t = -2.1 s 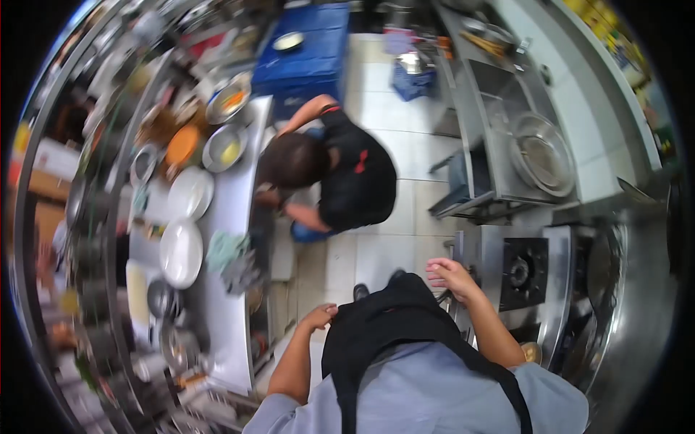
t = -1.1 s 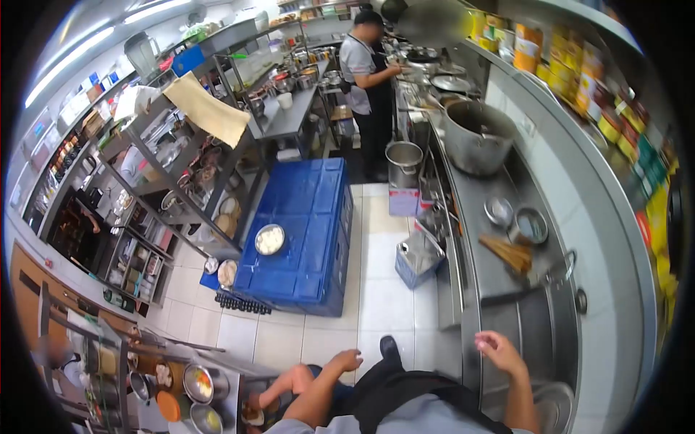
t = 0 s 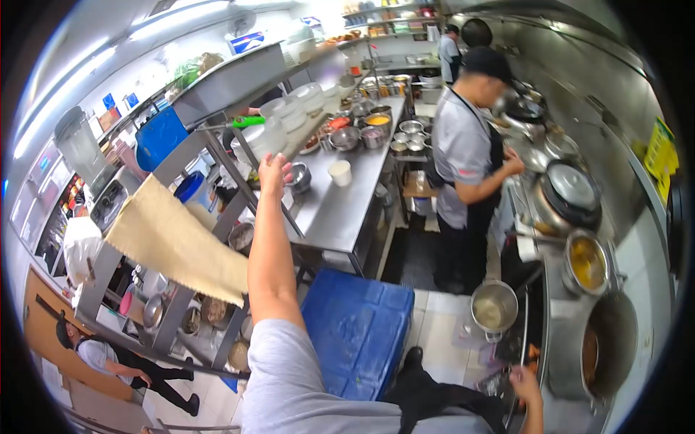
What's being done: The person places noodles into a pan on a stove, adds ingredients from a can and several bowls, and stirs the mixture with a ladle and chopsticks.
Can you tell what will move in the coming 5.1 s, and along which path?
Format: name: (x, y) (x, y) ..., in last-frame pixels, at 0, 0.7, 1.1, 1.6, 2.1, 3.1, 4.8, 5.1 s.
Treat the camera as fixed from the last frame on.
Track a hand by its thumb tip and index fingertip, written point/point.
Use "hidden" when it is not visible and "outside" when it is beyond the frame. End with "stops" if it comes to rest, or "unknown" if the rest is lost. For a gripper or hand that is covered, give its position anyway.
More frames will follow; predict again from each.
green utility lighter: (248, 122) (272, 110) (484, 390) outside hidden hidden hidden hidden
left hand: (283, 157)/(273, 156) (280, 126)/(277, 119) (535, 352)/(550, 348) outside unknown
right hand: (512, 378)/(513, 373) (498, 388)/(495, 389) (470, 433)/(468, 433) outside unknown

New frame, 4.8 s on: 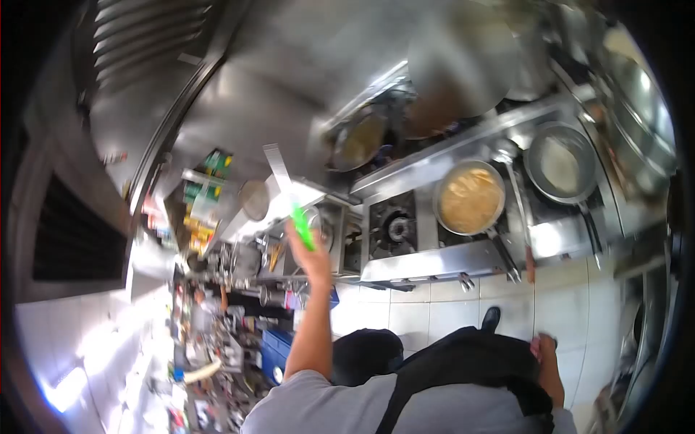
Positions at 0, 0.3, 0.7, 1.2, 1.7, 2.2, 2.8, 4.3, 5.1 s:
green utility lighter: (301, 221) (212, 233) (213, 209) hidden hidden hidden hidden hidden hidden
steel ladle with wooden handle: (518, 204) (518, 204) (518, 208) (528, 192) (488, 182) (605, 226) hidden hidden hidden
left hand: (317, 235)/(294, 224) (220, 244)/(211, 237) (214, 221)/(211, 208) (220, 223)/(215, 211) (471, 260)/(471, 225) (595, 323)/(590, 317) unknown
right hand: (541, 333)/(540, 337) (555, 324)/(551, 323) (534, 260)/(532, 265) (540, 254)/(546, 241) (485, 286)/(492, 276) unknown

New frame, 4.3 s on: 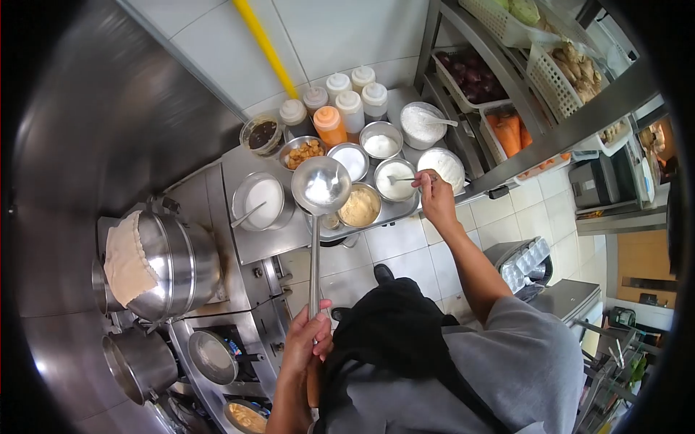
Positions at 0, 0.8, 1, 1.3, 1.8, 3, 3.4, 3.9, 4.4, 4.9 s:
steel ladle with wooden handle: (315, 271) (322, 276) (311, 280) (309, 281) (306, 283) (223, 393) (238, 387) (234, 390) (239, 391) (238, 396)
small metal seasoning spoon: (404, 179) (381, 175) (372, 198) (368, 212) (371, 212) hidden hidden hidden hidden hidden
squeeze bottle of dark sauce: (295, 118) (295, 118) (295, 118) (295, 118) (295, 118) (295, 118) (291, 114) (215, 193) (229, 347) (229, 343)
right hand: (425, 174)/(419, 178) (410, 180)/(403, 182) (384, 198)/(382, 199) (381, 205)/(379, 209) (389, 199)/(383, 205) (267, 128)/(300, 112) (278, 119)/(302, 96) (205, 200)/(205, 164) (227, 363)/(222, 346) (228, 361)/(226, 341)

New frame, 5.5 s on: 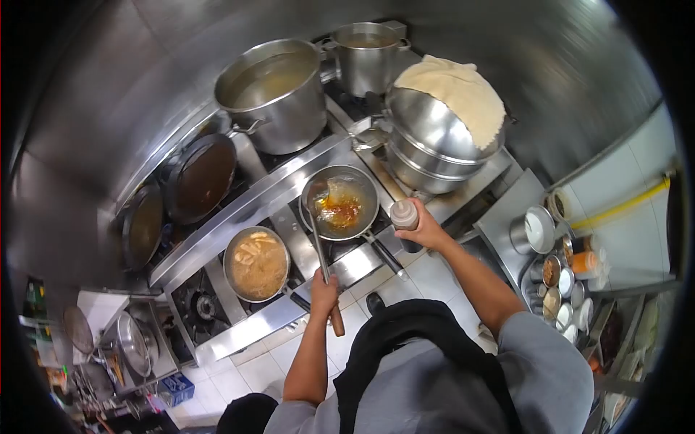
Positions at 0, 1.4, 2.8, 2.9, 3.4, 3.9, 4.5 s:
steel ladle with wooden handle: (320, 250) (340, 248) (340, 248) (340, 248) (340, 248) (339, 240) (328, 258)
squeeze bottle of dark sauce: (407, 225) hidden hidden hidden (577, 236) stops
opened green food can: hidden outside outside outside outside (362, 199) (346, 207)
left hand: (333, 275)/(330, 270) outside outside outside (312, 429)/(264, 418) (344, 261)/(351, 264) (341, 285)/(328, 272)
right hand: (397, 237)/(402, 204) (419, 291)/(415, 281) outside outside (312, 418)/(275, 399) (367, 218)/(357, 191) (335, 206)/(339, 214)

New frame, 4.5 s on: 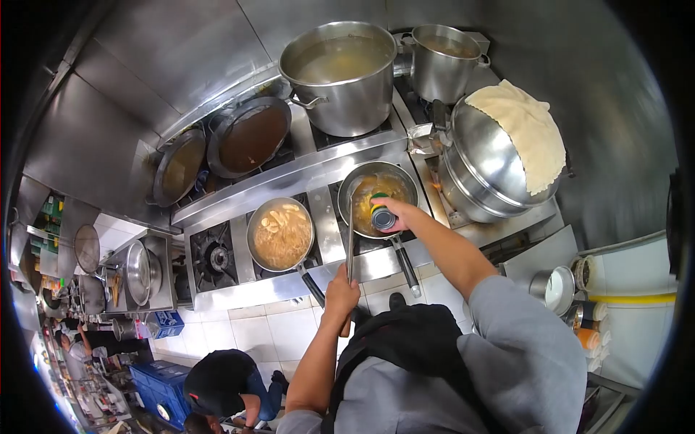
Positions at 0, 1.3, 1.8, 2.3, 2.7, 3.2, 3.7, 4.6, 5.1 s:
steel ladle with wooden handle: (351, 252) (341, 242) (340, 243) (342, 253) (342, 246) (337, 249) (339, 252) (347, 243) (372, 257)
opened green food can: (382, 213) (383, 194) (373, 199) (378, 200) (383, 200) (375, 202) (371, 183) (460, 245) (488, 417)
left hand: (354, 282)/(346, 265) (346, 268)/(347, 262) (341, 275)/(332, 255) (348, 280)/(346, 272) (350, 279)/(350, 272) (341, 279)/(330, 260) (343, 282)/(334, 266) (346, 272)/(341, 253) (356, 261)/(359, 263)
right hand: (373, 203)/(375, 211) (388, 210)/(397, 185) (383, 211)/(388, 188) (395, 216)/(396, 190) (389, 211)/(398, 185) (386, 212)/(393, 187) (395, 193)/(392, 173) (435, 252)/(457, 226) (453, 369)/(470, 370)

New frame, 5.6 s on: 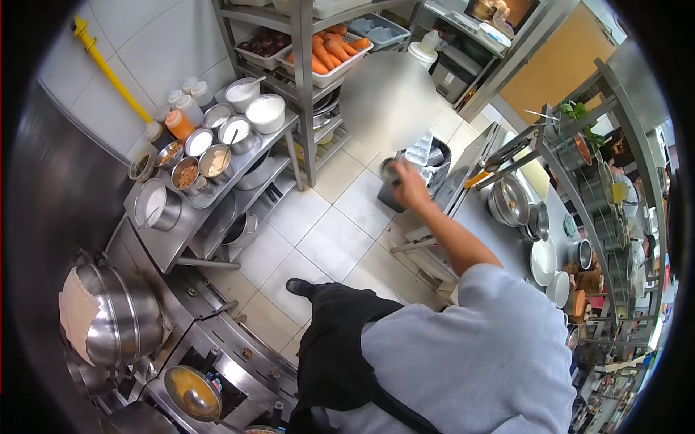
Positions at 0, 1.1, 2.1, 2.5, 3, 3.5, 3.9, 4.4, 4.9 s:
steel ladle with wooden handle: (217, 413) (226, 425) (222, 424) outside outside (394, 417) outside outside outside
left hand: (249, 422)/(252, 424) (249, 423)/(240, 428) (244, 424)/(239, 418) outside outside (418, 401)/(415, 413) outside outside unknown
right hand: (392, 190)/(392, 166) (216, 358)/(217, 352) (223, 298)/(236, 296) (257, 313)/(262, 307) (278, 330)/(278, 325) (284, 370)/(284, 364) (293, 343)/(293, 338) (295, 382)/(297, 375) outside

